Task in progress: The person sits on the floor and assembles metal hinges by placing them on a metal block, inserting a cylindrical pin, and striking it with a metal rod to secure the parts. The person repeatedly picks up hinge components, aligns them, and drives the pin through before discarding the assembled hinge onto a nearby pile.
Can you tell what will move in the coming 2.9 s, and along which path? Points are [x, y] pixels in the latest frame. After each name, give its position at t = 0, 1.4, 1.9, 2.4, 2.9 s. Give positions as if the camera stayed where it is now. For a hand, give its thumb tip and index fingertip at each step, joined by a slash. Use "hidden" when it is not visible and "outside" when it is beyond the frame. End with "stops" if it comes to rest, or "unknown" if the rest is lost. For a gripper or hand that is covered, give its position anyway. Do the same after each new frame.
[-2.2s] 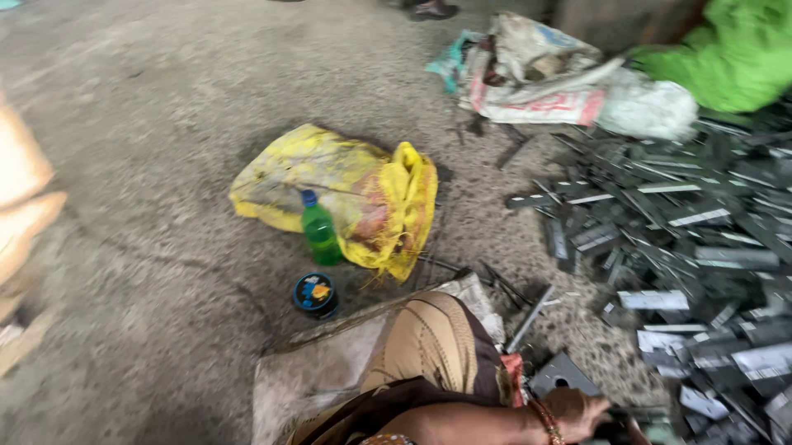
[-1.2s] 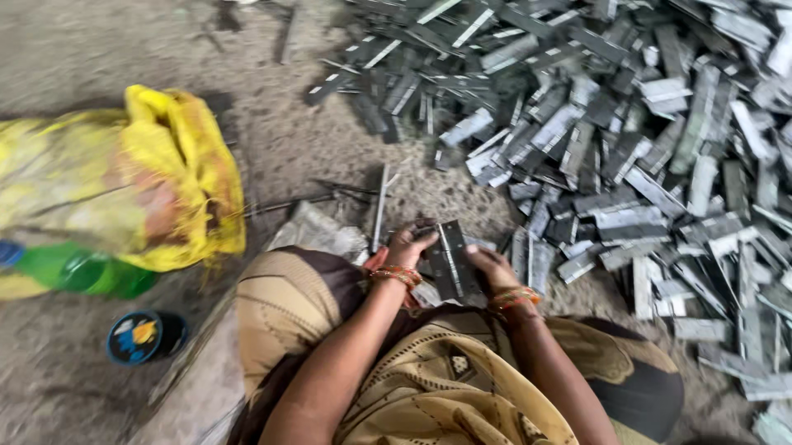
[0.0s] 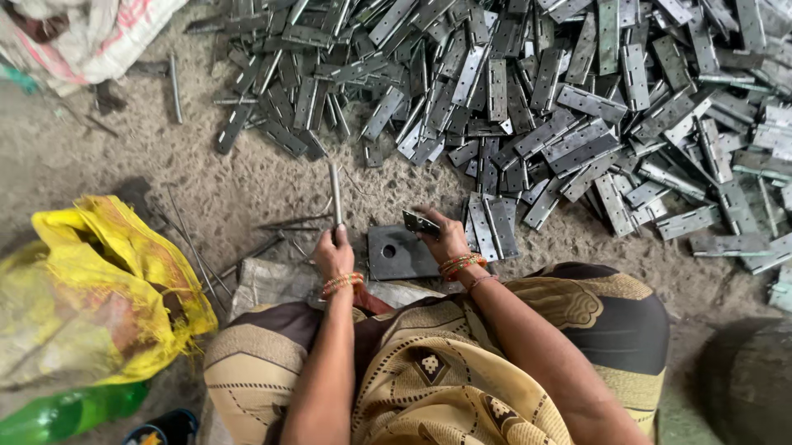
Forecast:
metal striking rod: [335, 200] [423, 226] [131, 275] [386, 206] [415, 210]
left hand: [339, 228]/[336, 233] [392, 259]/[386, 244] [289, 277]/[284, 237] [368, 241]/[364, 233] [397, 244]/[390, 233]

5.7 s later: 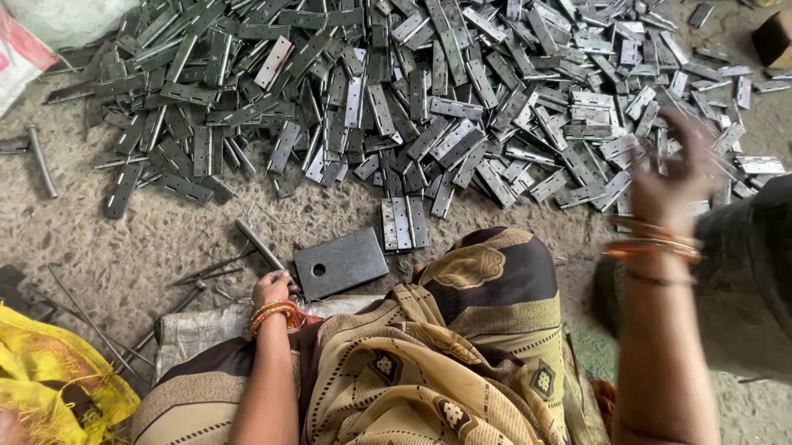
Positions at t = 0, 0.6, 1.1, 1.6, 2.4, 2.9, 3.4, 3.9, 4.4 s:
metal striking rod: [261, 246] [262, 250] [250, 254] [248, 256] [268, 250] [272, 246] [271, 251] [268, 242] [263, 239]
stack of open steel hinges: [403, 222] [410, 222] [407, 221] [412, 218] [420, 213] [577, 140] outside hidden hidden
left hand: [286, 273]/[287, 274] [303, 268]/[304, 271] [311, 255]/[311, 257] [308, 257]/[307, 260] [312, 266]/[314, 263] [309, 268]/[312, 269] [313, 272]/[315, 272] [313, 261]/[316, 260] [324, 254]/[327, 251]
right hand: [619, 151]/[648, 123] [409, 233]/[432, 238] [393, 235]/[417, 241] unknown

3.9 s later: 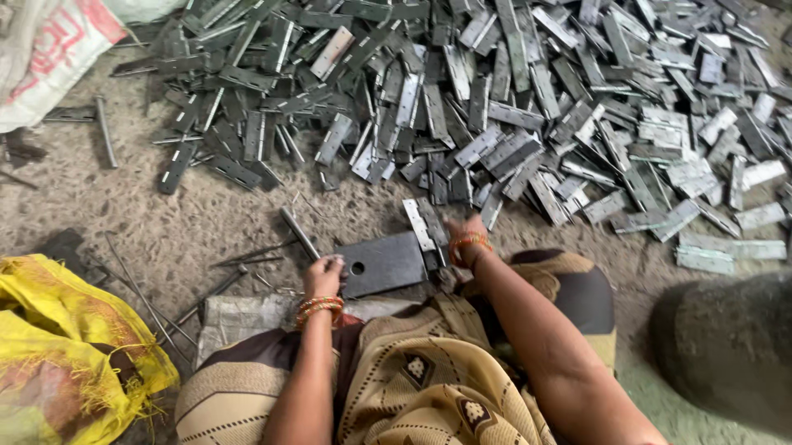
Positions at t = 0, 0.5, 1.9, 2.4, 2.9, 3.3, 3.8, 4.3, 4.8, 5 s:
metal striking rod: [299, 235] [285, 209] [319, 250] [310, 253] [308, 247] [308, 223] [309, 211] stops
small stack of steel hinges: [427, 230] [420, 224] [602, 177] hidden hidden hidden hidden hidden hidden hidden
steel hinge: [333, 138] [333, 138] [333, 138] [333, 138] [333, 138] [333, 138] [333, 138] [306, 137] [278, 183] [277, 217]
left hand: [341, 258]/[343, 256] [353, 253]/[356, 250] [344, 268]/[347, 269] [344, 272]/[346, 273] [344, 270]/[346, 271] [334, 267]/[334, 266] [306, 180]/[296, 166] [302, 164]/[288, 147] [285, 207]/[276, 201] [300, 229]/[283, 226]
right hand: [444, 216]/[468, 218] [418, 240]/[456, 234] [603, 191]/[600, 195] unknown

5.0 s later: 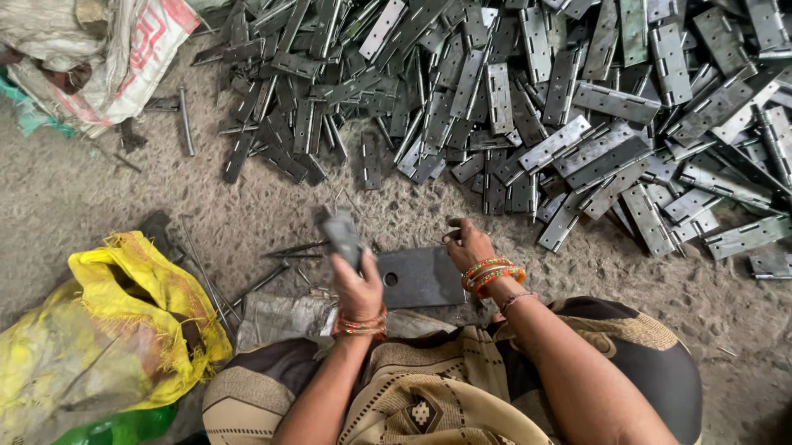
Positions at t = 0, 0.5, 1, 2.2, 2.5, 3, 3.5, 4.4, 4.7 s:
steel hinge: [344, 240] [432, 261] [428, 254] [411, 258] [413, 261] [424, 259] [427, 263] [433, 267] [446, 255]
left hand: [368, 251]/[352, 246] [433, 280]/[419, 275] [418, 274]/[419, 273] [396, 277]/[394, 270] [399, 285]/[403, 287] [407, 281]/[408, 282] [418, 289]/[421, 299] [419, 284]/[421, 296] [429, 287]/[432, 295]
right hand: [448, 239]/[453, 225] [428, 254]/[447, 244] [430, 258]/[435, 235] [455, 225]/[460, 218] [458, 225]/[461, 217] [460, 226]/[464, 217] [463, 227]/[468, 218] [467, 227]/[477, 217] [449, 246]/[465, 233]

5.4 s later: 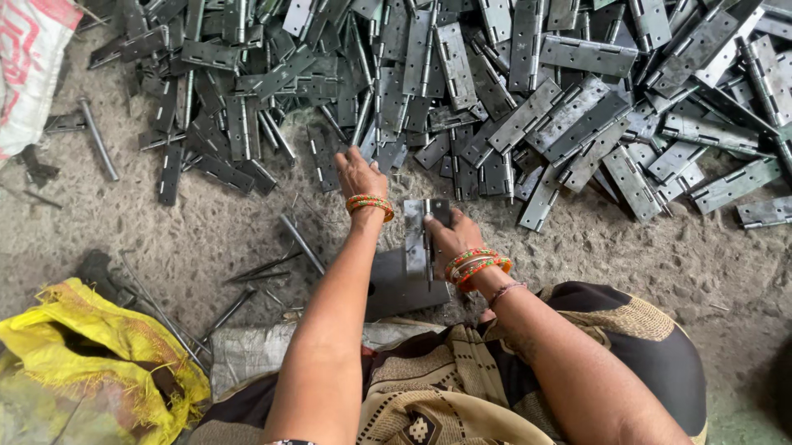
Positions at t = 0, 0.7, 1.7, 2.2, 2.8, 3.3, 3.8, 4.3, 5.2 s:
steel hinge: [426, 236] [419, 232] [432, 228] [416, 248] [429, 194] [460, 183] [465, 208] [452, 216] [465, 213]
steel hinge: [370, 142] [340, 189] [383, 162] [370, 181] [259, 243] [324, 253] [365, 269] [423, 235] [462, 202]
left hand: [371, 164]/[357, 152] [328, 211]/[326, 205] [384, 182]/[366, 161] [366, 200]/[349, 187] [304, 250]/[292, 240] [343, 262]/[331, 253] [373, 270]/[361, 261] [428, 242]/[414, 243] [409, 214]/[407, 205]
right hand: [430, 223]/[442, 215] [415, 230]/[436, 222] [421, 230]/[437, 224] [419, 249]/[429, 231] [424, 198]/[433, 174] [463, 180]/[469, 176] [469, 193]/[477, 188] [444, 203]/[445, 201] [463, 180]/[471, 172]

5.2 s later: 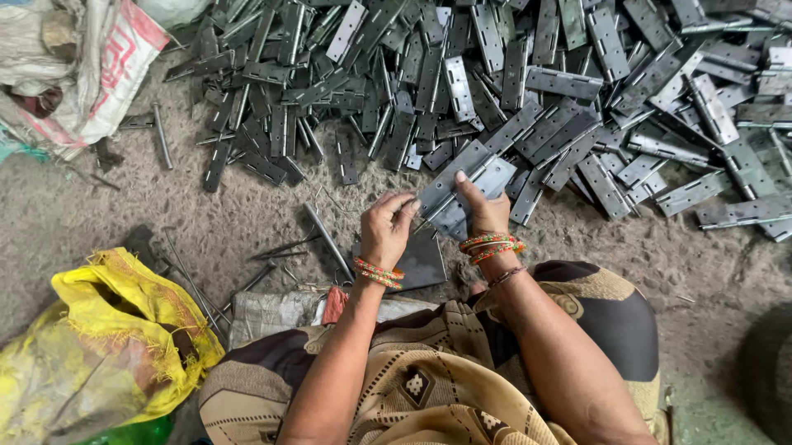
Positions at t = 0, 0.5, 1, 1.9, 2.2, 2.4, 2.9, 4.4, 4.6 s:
steel hinge: [465, 210] [479, 192] [482, 195] [483, 218] [483, 217] [484, 218] [497, 210] stops
steel hinge: [464, 185] [482, 165] [491, 171] [488, 191] [489, 191] [490, 194] [507, 189] [489, 191] [487, 188]
steel hinge: [400, 140] [389, 142] [377, 203] [369, 251] [339, 230] [367, 251] [371, 245] [364, 247] [373, 228]
left hand: [417, 203]/[416, 196] [396, 170]/[378, 150] [379, 220]/[377, 215] [369, 267]/[360, 261] [356, 258]/[341, 252] [369, 268]/[358, 262] [379, 265]/[361, 258] [360, 265]/[362, 270] [365, 256]/[360, 260]
right hand: [465, 180]/[472, 175] [487, 159]/[497, 154] [499, 161]/[506, 154] [505, 178]/[498, 176] [490, 186]/[500, 174] [491, 189]/[504, 174] [507, 180]/[517, 174] [486, 179]/[485, 185] [482, 183]/[487, 198]

